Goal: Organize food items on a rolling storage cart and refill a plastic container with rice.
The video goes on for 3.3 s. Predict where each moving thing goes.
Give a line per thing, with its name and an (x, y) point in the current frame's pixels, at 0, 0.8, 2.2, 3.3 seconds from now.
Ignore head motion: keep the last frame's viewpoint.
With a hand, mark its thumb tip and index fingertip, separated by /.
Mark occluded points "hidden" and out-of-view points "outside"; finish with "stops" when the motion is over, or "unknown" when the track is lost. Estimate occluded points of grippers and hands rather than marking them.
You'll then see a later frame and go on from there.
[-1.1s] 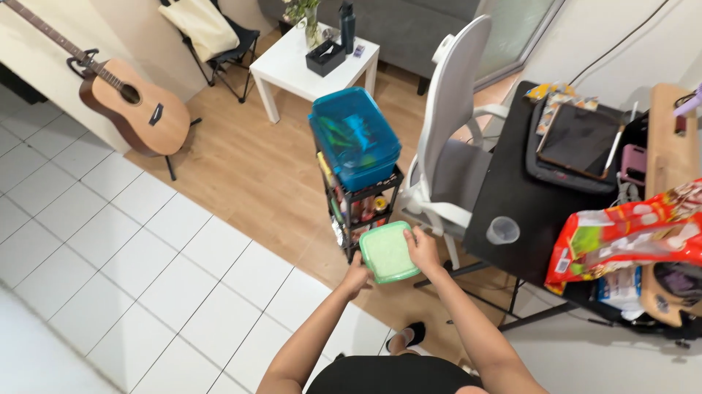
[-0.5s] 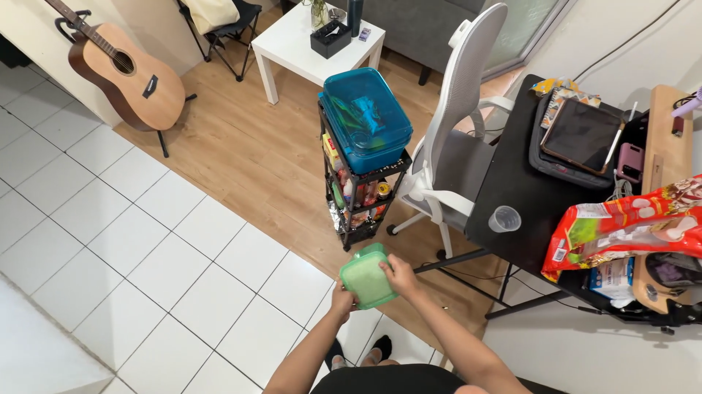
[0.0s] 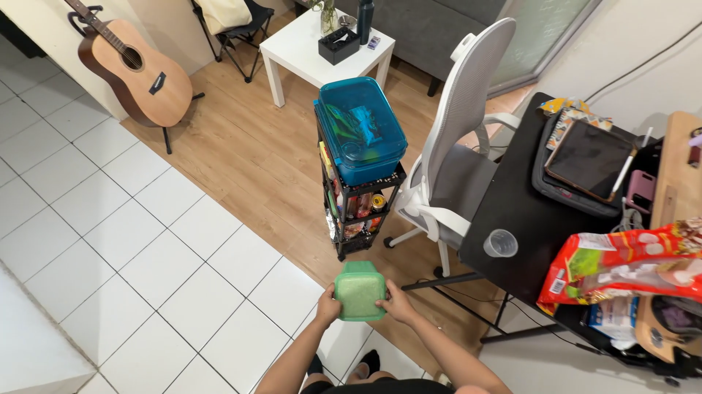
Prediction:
green plastic rice container: (360, 293) (358, 252) (356, 237) (353, 235)
left hand: (339, 302)/(346, 282) (344, 258)/(347, 248) (345, 239)/(343, 237) (339, 226)/(336, 231)
right hand: (375, 302)/(379, 287) (368, 256)/(372, 249) (368, 230)/(371, 228) (370, 226)/(369, 229)

